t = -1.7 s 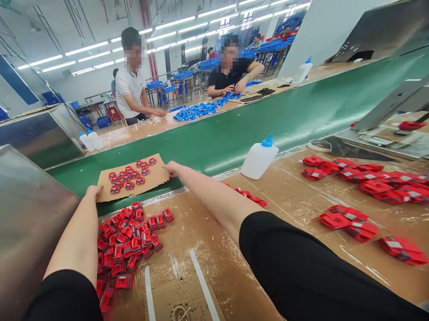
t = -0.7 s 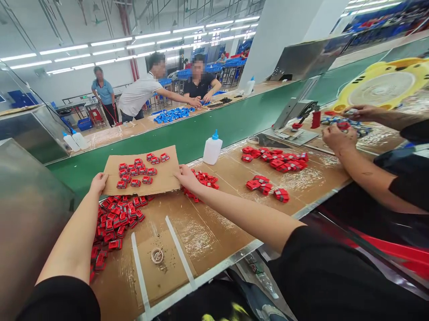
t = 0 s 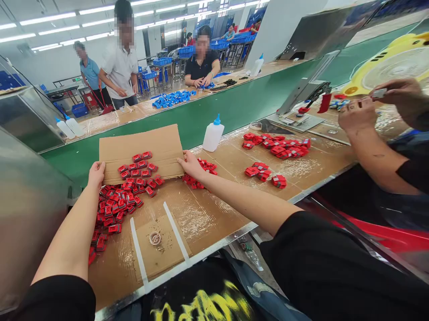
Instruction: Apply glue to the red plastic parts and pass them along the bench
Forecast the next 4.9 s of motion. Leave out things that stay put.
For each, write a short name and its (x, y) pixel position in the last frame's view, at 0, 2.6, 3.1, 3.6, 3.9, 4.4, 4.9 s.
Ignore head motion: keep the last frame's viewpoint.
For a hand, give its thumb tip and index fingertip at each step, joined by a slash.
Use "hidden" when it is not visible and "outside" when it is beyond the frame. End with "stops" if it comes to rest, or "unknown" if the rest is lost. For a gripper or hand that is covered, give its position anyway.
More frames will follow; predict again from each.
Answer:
red plastic toy cab: hidden hidden hidden hidden hidden (109, 184) (126, 230)
right hand: (177, 158)/(178, 154) (165, 171)/(160, 173) (160, 196)/(161, 201) (158, 198)/(159, 204) (156, 200)/(159, 205) (157, 199)/(161, 205) (157, 217)/(164, 218)

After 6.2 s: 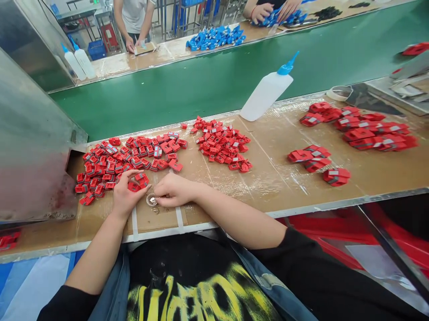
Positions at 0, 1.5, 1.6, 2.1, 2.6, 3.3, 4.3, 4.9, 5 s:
red plastic toy cab: (141, 180) (144, 182) (143, 182) (123, 164) (130, 164) (132, 166) (140, 174) (145, 172) (144, 171)
thin glue applicator stick: (153, 196) (153, 176) (152, 179) hidden hidden hidden hidden hidden hidden
left hand: (150, 185)/(141, 171) (149, 186)/(144, 174) (149, 186)/(143, 173) (132, 164)/(120, 149) (137, 165)/(127, 153) (142, 173)/(133, 159) (151, 182)/(144, 166) (147, 184)/(146, 160) (146, 183)/(145, 160)
right hand: (157, 199)/(170, 198) (157, 172)/(169, 179) (157, 174)/(170, 180) (171, 138)/(175, 141) (172, 119)/(167, 119) (154, 162)/(160, 160) (142, 178)/(140, 170) (142, 184)/(140, 158) (143, 183)/(139, 159)

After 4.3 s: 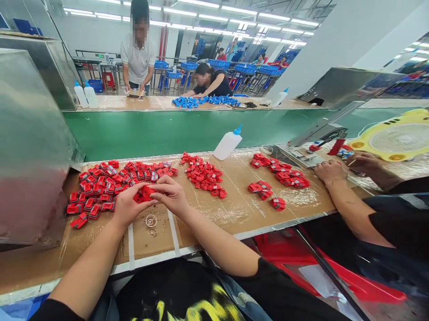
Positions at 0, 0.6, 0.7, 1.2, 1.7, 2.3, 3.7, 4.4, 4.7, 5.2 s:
red plastic toy cab: (147, 193) (153, 190) (153, 189) (154, 188) (190, 183) hidden hidden hidden hidden hidden
red plastic toy cab: hidden hidden hidden (142, 197) (126, 187) (133, 186) (140, 205) stops
red plastic toy cab: hidden hidden (147, 211) (148, 211) (123, 197) (130, 202) hidden hidden hidden hidden
thin glue applicator stick: hidden hidden hidden hidden hidden hidden (158, 204) (148, 203) stops
left hand: (155, 201)/(149, 186) (156, 201)/(153, 180) (155, 200)/(153, 180) (154, 196)/(151, 182) (120, 171)/(129, 175) (132, 175)/(140, 177) (145, 212)/(141, 199) stops
right hand: (151, 196)/(149, 188) (152, 201)/(148, 178) (153, 199)/(148, 179) (154, 196)/(147, 180) (186, 193)/(188, 176) (187, 194)/(189, 199) (162, 200)/(169, 209) (152, 202)/(162, 208) (152, 203)/(163, 208) (155, 202)/(166, 207)

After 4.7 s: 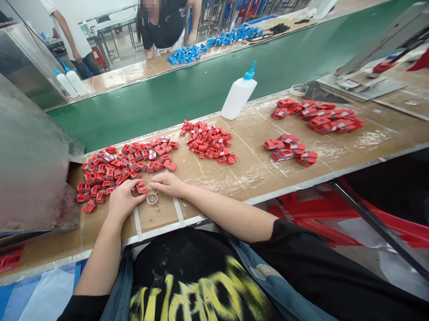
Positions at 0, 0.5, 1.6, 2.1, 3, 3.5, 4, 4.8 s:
red plastic toy cab: (141, 187) (140, 188) (132, 161) (141, 167) (146, 164) (146, 164) (148, 169) (153, 179)
left hand: (146, 193)/(142, 182) (146, 194)/(141, 182) (140, 165)/(134, 152) (150, 172)/(144, 159) (151, 172)/(144, 156) (147, 168)/(146, 158) (147, 172)/(151, 162) (162, 188)/(156, 181)
right hand: (149, 184)/(161, 186) (152, 182)/(164, 185) (173, 131)/(171, 131) (147, 167)/(142, 165) (148, 166)/(142, 152) (149, 170)/(138, 158) (149, 176)/(139, 165) (149, 200)/(139, 170)

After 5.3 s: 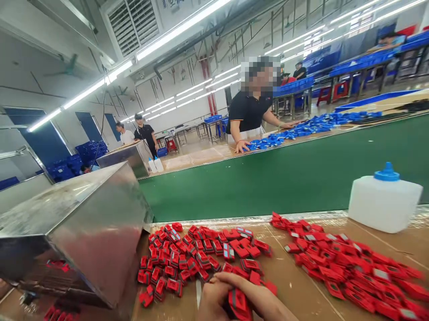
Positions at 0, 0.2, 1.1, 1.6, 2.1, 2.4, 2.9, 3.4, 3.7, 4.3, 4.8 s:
red plastic toy cab: (239, 304) (221, 282) (228, 291) (260, 310) outside hidden hidden hidden hidden hidden hidden
red plastic toy cab: hidden hidden hidden (201, 292) (194, 259) (210, 267) (217, 271) (224, 280) (224, 283) stops
thin glue applicator stick: hidden hidden hidden hidden hidden hidden hidden hidden outside (229, 281) (231, 281)
left hand: outside/(236, 305) (238, 307)/(236, 286) (248, 309)/(234, 307) (184, 252)/(207, 264) (194, 244)/(201, 251) (227, 284)/(219, 259) (231, 290)/(225, 264) (232, 296)/(228, 272) (228, 298)/(226, 278) (228, 299)/(224, 282) (224, 297)/(222, 281)
right hand: (230, 320)/(214, 268) (232, 317)/(213, 271) outside/(211, 270) outside/(245, 284) outside outside (242, 301)/(268, 311) outside outside (234, 278)/(255, 297) (238, 279)/(262, 297)

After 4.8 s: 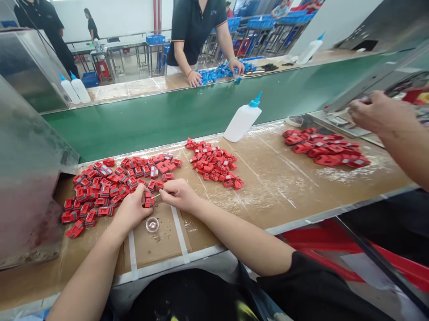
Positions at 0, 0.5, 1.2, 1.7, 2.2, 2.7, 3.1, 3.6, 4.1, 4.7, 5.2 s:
red plastic toy cab: (149, 201) (157, 199) (144, 193) (132, 197) (125, 212) (124, 202) (116, 194) (140, 197) (161, 199) (288, 166) (291, 169)
left hand: (150, 208)/(149, 198) (154, 205)/(150, 196) (151, 195)/(143, 178) (149, 195)/(146, 183) (130, 187)/(148, 208) unknown
right hand: (161, 193)/(174, 198) (160, 191)/(174, 196) (187, 142)/(187, 139) (174, 146)/(175, 147) (144, 205)/(142, 197) (147, 201)/(138, 198) (148, 209)/(139, 180) (146, 220)/(136, 180) (149, 215)/(136, 192) (270, 164)/(281, 159) (167, 192)/(168, 184)

